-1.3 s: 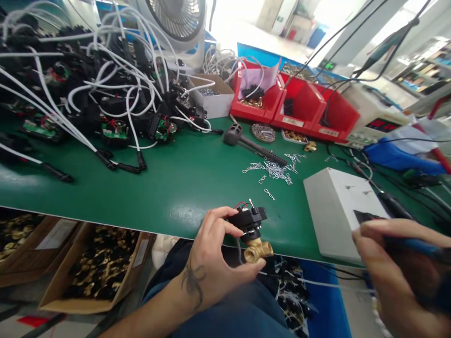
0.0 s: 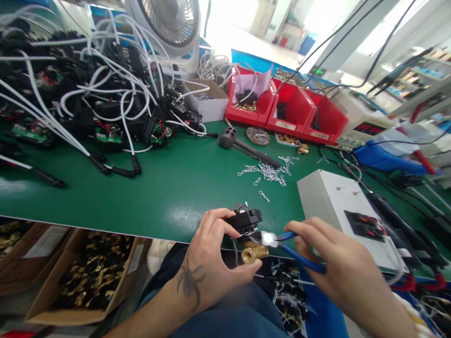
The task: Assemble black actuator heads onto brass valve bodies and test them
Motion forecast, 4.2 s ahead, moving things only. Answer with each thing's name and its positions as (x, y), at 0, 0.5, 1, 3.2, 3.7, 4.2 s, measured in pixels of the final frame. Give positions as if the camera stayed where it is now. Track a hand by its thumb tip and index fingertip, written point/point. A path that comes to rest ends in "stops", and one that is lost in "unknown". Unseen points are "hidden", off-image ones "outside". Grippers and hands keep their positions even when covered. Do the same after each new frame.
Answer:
black actuator with brass valve: (247, 231) (247, 227) (246, 228) (245, 222) stops
blue-handled cutting pliers: (288, 246) (395, 255) (274, 243) hidden (288, 220) hidden
right hand: (310, 240)/(292, 232) (317, 232)/(310, 223) (308, 239)/(286, 231) unknown

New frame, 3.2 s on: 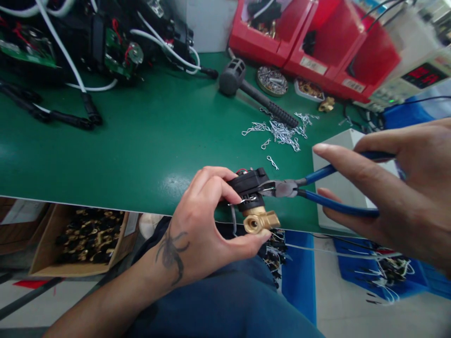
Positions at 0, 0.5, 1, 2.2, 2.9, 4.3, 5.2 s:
black actuator with brass valve: (252, 195) (254, 198) (253, 197) (288, 212) (327, 225) (309, 235) (310, 255)
blue-handled cutting pliers: hidden (314, 194) hidden (344, 194) stops
left hand: (257, 226)/(240, 204) (255, 228)/(241, 206) (256, 226)/(241, 207) (293, 249)/(280, 221) (301, 232)/(287, 185) (345, 279)/(294, 198) (322, 294)/(302, 212)

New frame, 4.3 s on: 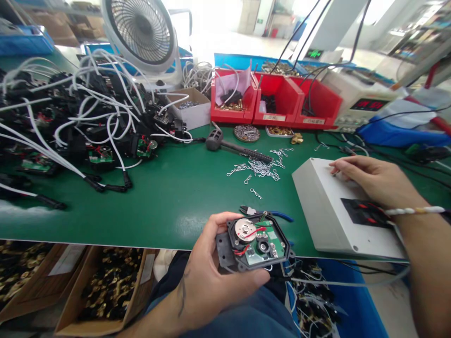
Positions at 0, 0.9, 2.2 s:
black actuator with brass valve: (252, 246) (257, 262) (241, 235)
left hand: (272, 274)/(245, 221) (271, 295)/(248, 231) (226, 215)/(243, 215)

